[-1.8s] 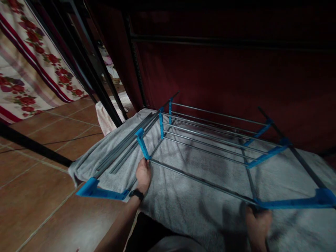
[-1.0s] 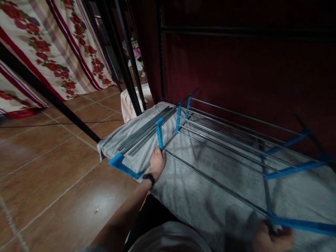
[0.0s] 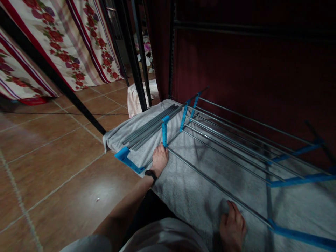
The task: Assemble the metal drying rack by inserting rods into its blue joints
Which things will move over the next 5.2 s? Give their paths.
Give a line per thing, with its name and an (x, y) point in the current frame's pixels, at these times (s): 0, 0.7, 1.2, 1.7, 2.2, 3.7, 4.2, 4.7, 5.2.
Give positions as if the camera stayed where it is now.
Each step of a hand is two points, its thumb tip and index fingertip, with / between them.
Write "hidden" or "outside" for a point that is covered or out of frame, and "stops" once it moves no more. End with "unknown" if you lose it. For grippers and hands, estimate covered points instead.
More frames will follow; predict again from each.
left hand: (166, 150)/(163, 144) (166, 152)/(163, 144) (166, 152)/(163, 143) (166, 152)/(163, 143) (165, 153)/(162, 145) (142, 185)/(147, 179) (125, 162)/(125, 159) (142, 147)/(141, 142) (141, 145)/(144, 143)

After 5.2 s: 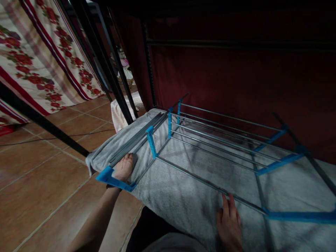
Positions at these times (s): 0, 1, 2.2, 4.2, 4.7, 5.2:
gray metal rod: (144, 139) (144, 139) (133, 126) (203, 177) (209, 201) (206, 197)
left hand: (130, 160)/(133, 157) (130, 163)/(131, 157) (125, 165)/(125, 170) (151, 205)/(151, 203) (157, 193)/(158, 193) (156, 186)/(157, 185)
right hand: (220, 211)/(223, 196) (221, 211)/(223, 196) (221, 210)/(223, 196) (221, 211)/(220, 198) (230, 213)/(235, 199) unknown

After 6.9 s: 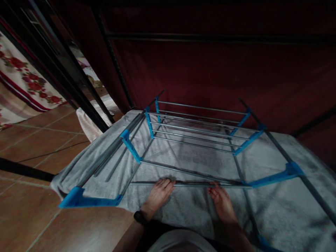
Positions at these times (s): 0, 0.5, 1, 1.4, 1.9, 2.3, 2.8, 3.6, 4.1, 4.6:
gray metal rod: (190, 185) (189, 185) (185, 183) (185, 179) (187, 177) (188, 177) (187, 176) (188, 173) (190, 174) (184, 174)
left hand: (173, 189)/(175, 184) (174, 189)/(176, 184) (171, 186)/(172, 182) (169, 179)/(171, 176) (171, 177)/(173, 174) (173, 177)/(175, 173) (173, 175)/(175, 172) (173, 173)/(177, 170) (174, 173)/(178, 169) (166, 172)/(169, 168)
right hand: (216, 187)/(215, 186) (215, 186)/(214, 185) (218, 185)/(216, 186) (220, 185)/(218, 184) (222, 186)/(223, 186) (223, 185)/(223, 187) (223, 185)/(224, 186) (224, 182)/(224, 182) (225, 182)/(226, 184) (224, 182)/(224, 181)

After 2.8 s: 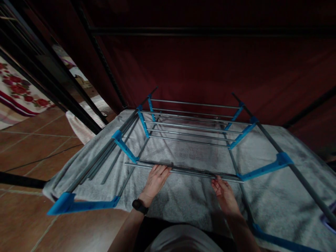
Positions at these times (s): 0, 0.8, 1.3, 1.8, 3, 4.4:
left hand: (169, 174)/(172, 170) (169, 171)/(173, 168) (170, 171)/(174, 167) (162, 171)/(165, 167) (136, 172)/(137, 167) (150, 175)/(157, 169)

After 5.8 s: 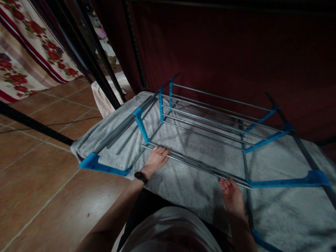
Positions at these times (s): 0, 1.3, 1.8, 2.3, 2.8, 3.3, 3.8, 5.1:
gray metal rod: (194, 166) (194, 166) (194, 166) (193, 166) (192, 166) (192, 166) (192, 165) (191, 158)
left hand: (168, 156)/(170, 151) (168, 155)/(171, 151) (166, 156)/(170, 151) (165, 156)/(170, 150) (165, 156)/(171, 151) (172, 161)/(173, 156) (175, 161)/(176, 158) (179, 158)/(180, 155)
right hand: (229, 179)/(229, 180) (229, 180)/(229, 180) (228, 179)/(228, 179) (229, 179)/(228, 179) (228, 179)/(228, 179) (228, 179)/(228, 179) (230, 179)/(229, 179) (239, 173)/(237, 173)

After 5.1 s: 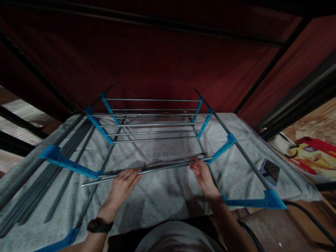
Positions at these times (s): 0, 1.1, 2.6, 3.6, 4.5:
gray metal rod: (153, 170) (150, 170) (149, 168) (162, 168) (164, 167)
left hand: (140, 177)/(141, 173) (141, 176)/(142, 171) (143, 172)/(143, 168) (141, 172)/(145, 169) (66, 172)/(92, 172)
right hand: (196, 161)/(195, 161) (212, 163)/(216, 155) unknown

